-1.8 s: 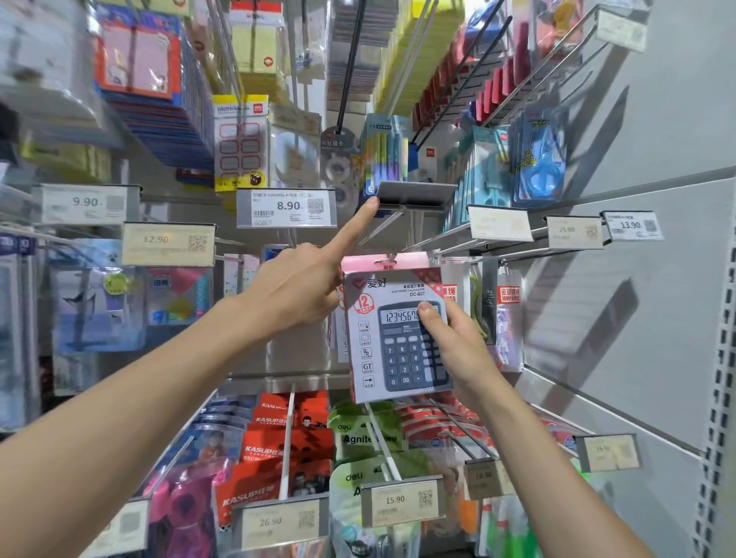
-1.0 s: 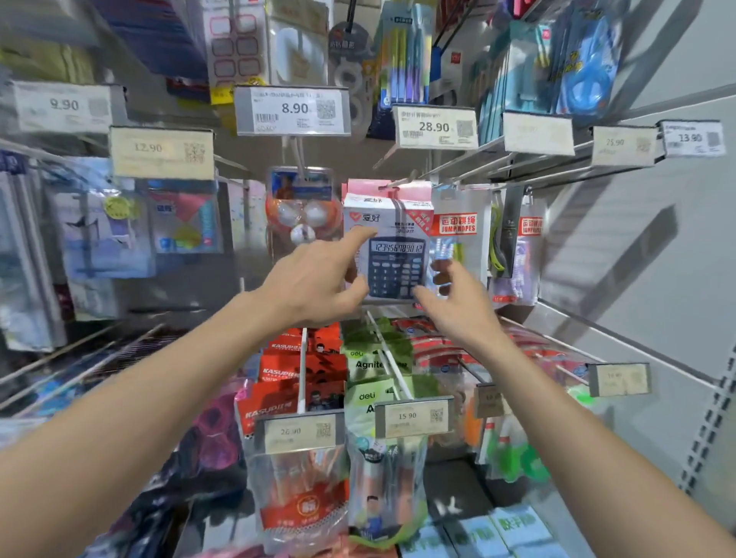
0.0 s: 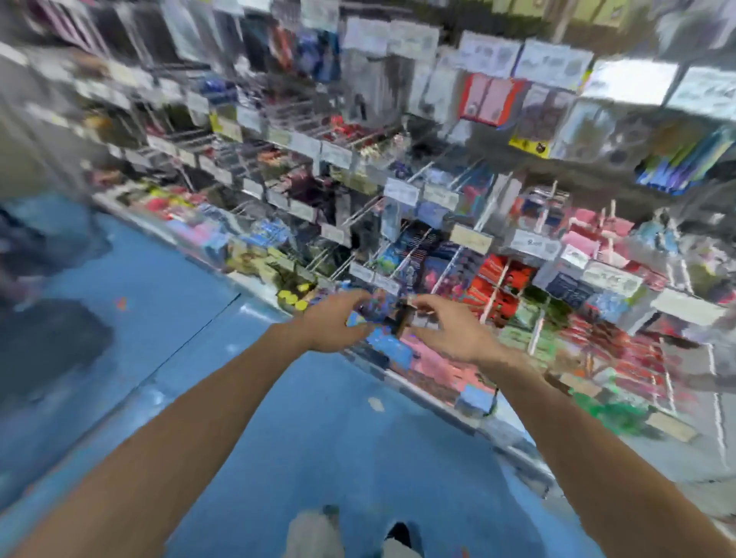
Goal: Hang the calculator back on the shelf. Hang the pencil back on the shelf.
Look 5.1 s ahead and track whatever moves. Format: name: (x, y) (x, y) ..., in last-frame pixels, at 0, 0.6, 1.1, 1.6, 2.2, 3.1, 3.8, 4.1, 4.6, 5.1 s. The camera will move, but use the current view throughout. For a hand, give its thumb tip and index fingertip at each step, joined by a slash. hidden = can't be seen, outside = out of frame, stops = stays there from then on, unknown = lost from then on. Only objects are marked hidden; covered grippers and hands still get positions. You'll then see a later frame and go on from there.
left hand: (373, 328)/(367, 303) outside outside unknown
right hand: (414, 331)/(415, 308) outside outside unknown

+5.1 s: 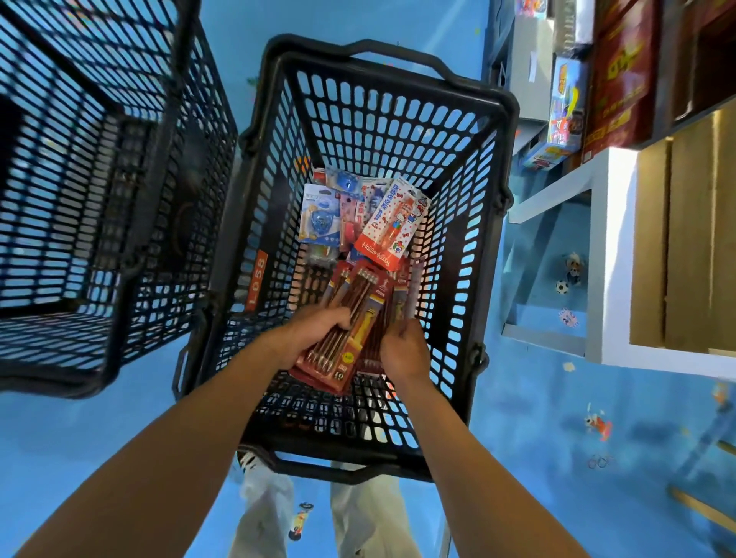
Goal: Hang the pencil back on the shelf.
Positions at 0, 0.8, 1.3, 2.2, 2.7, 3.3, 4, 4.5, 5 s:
red pencil pack: (397, 316) (375, 313) (373, 312) (370, 330) (332, 360) (136, 456) outside hidden hidden
red pencil pack: (346, 328) (324, 331) (322, 331) (320, 336) (284, 351) hidden hidden hidden hidden
left hand: (352, 326)/(348, 331) (328, 331)/(331, 329) (325, 332)/(329, 333) (337, 330)/(324, 316) (285, 313)/(291, 290) (110, 429)/(152, 390) outside unknown
right hand: (396, 324)/(395, 323) (342, 328)/(382, 335) (363, 338)/(394, 330) (356, 331)/(360, 327) (327, 365)/(321, 362) (76, 502)/(124, 477) outside unknown

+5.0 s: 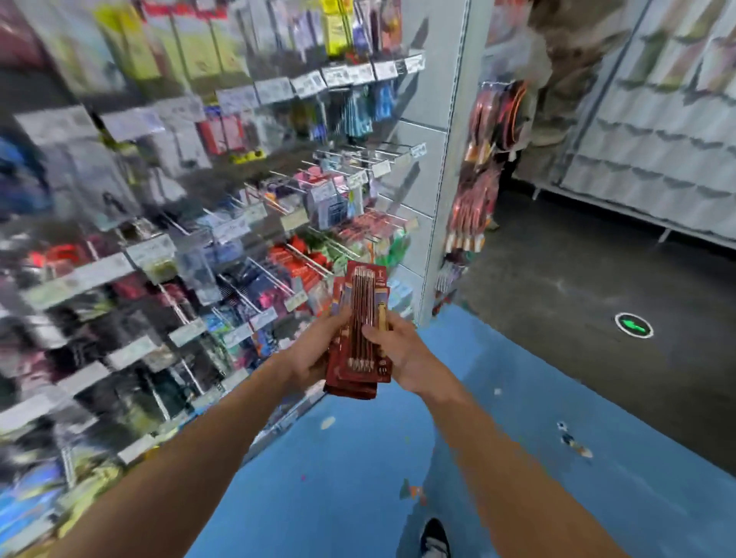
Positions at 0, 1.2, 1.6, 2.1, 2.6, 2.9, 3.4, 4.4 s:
red pencil pack: (365, 322) (252, 297) (235, 340) (234, 350) (217, 357) (210, 357) (205, 352) hidden
red pencil pack: hidden (199, 324) (177, 345) (174, 350) (158, 361) (159, 360) (164, 358) (174, 356)
red pencil pack: hidden hidden (182, 314) (182, 326) (171, 338) (172, 337) (174, 332) (180, 325)
left hand: (361, 310)/(371, 319) (199, 304)/(195, 313) (177, 332)/(169, 327) (173, 335)/(180, 338) (161, 345)/(168, 335) (151, 342)/(171, 343) (162, 344)/(171, 342) (179, 350)/(172, 341)
right hand: (362, 334)/(356, 321) (254, 309)/(250, 304) (239, 345)/(241, 344) (238, 360)/(237, 345) (222, 360)/(229, 360) (214, 361)/(222, 363) (207, 354)/(206, 335) (194, 365)/(195, 359)

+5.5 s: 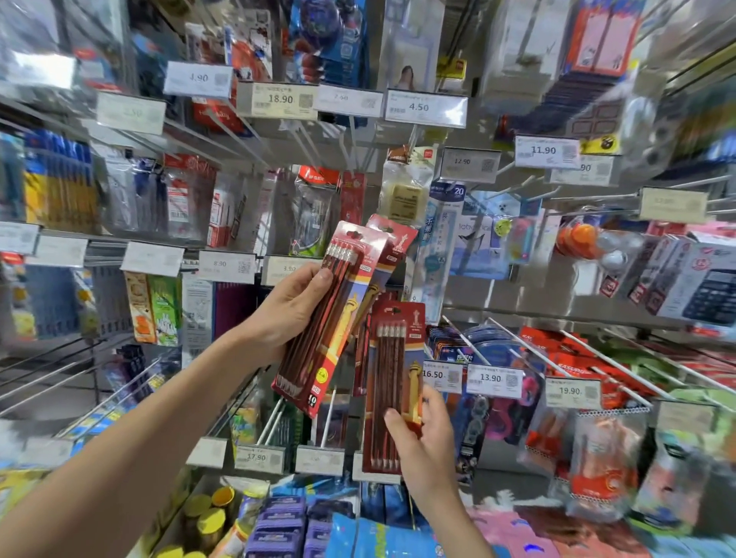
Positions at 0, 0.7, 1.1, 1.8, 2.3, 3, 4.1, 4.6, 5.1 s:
red pencil pack: (393, 388) (371, 362) (373, 350) hidden hidden hidden hidden hidden hidden
red pencil pack: (330, 318) (332, 319) (333, 320) (339, 324) (408, 384) (368, 372) hidden hidden hidden
red pencil pack: (379, 265) (390, 265) (392, 263) (397, 263) (362, 300) (361, 298) (365, 302) (376, 384) (373, 370)
left hand: (330, 273)/(342, 283) (337, 280)/(343, 288) (338, 282)/(344, 290) (348, 282)/(355, 296) (328, 287)/(357, 287) (320, 294)/(355, 279) (326, 306)/(362, 284) (325, 299)/(349, 255) (326, 304)/(345, 256)
right hand: (386, 407)/(402, 381) (365, 377)/(401, 356) (370, 365)/(403, 347) (327, 335)/(352, 337) (405, 381)/(431, 363) (372, 371)/(398, 345) (359, 325)/(356, 320) (375, 405)/(381, 416) (371, 394)/(370, 387)

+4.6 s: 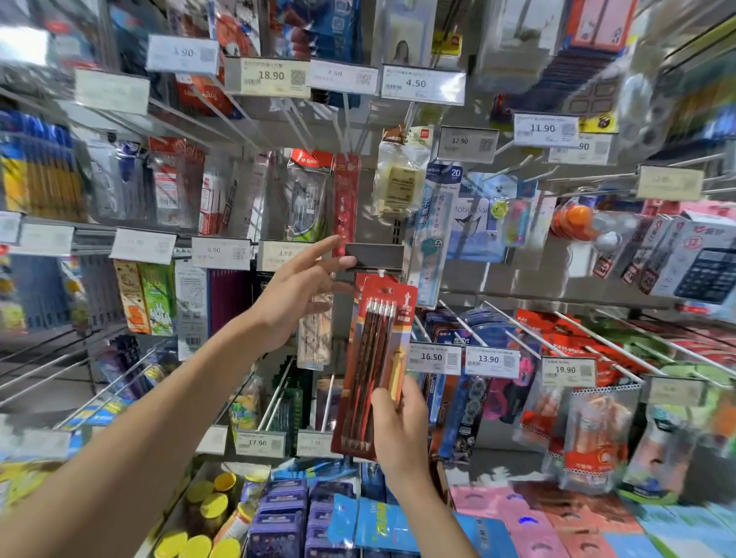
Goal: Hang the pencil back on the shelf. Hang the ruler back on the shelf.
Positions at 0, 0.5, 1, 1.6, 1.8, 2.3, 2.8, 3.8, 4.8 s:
red pencil pack: (375, 368) (371, 355) (372, 335) (371, 336) (371, 336) (371, 336) (371, 336) hidden hidden
left hand: (323, 284)/(346, 239) (324, 289)/(343, 240) (331, 295)/(342, 242) (328, 404)/(336, 377) (324, 413)/(327, 383) (245, 298)/(257, 289) unknown
right hand: (376, 388)/(382, 399) (371, 377)/(370, 371) (376, 360)/(395, 345) (355, 409)/(357, 391) (346, 410)/(348, 389) (316, 278)/(317, 277) unknown

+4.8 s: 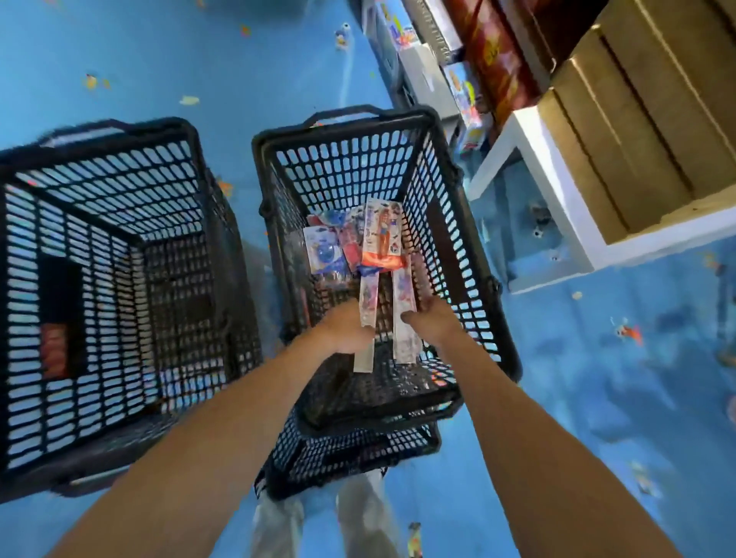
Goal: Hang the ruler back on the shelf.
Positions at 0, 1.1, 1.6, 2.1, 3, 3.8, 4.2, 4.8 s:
ruler in clear pink sleeve: (367, 320) (375, 319) (376, 320) (379, 319) (383, 333) (383, 333) (381, 334) (392, 315)
ruler in clear pink sleeve: (404, 313) (400, 307) (394, 306) (393, 306) (404, 321) (404, 321) (405, 320) (413, 297)
left hand: (369, 331)/(367, 332) (369, 325)/(356, 309) (388, 322)/(379, 313) (393, 314)/(392, 317) (383, 323)/(375, 321) (388, 320)/(382, 319) (387, 319)/(384, 320) (393, 311)/(399, 314)
right hand: (403, 320)/(416, 300) (402, 319)/(419, 307) (393, 312)/(404, 312) (383, 312)/(380, 315) (402, 311)/(398, 308) (404, 318)/(401, 317) (400, 311)/(395, 313) (405, 304)/(399, 301)

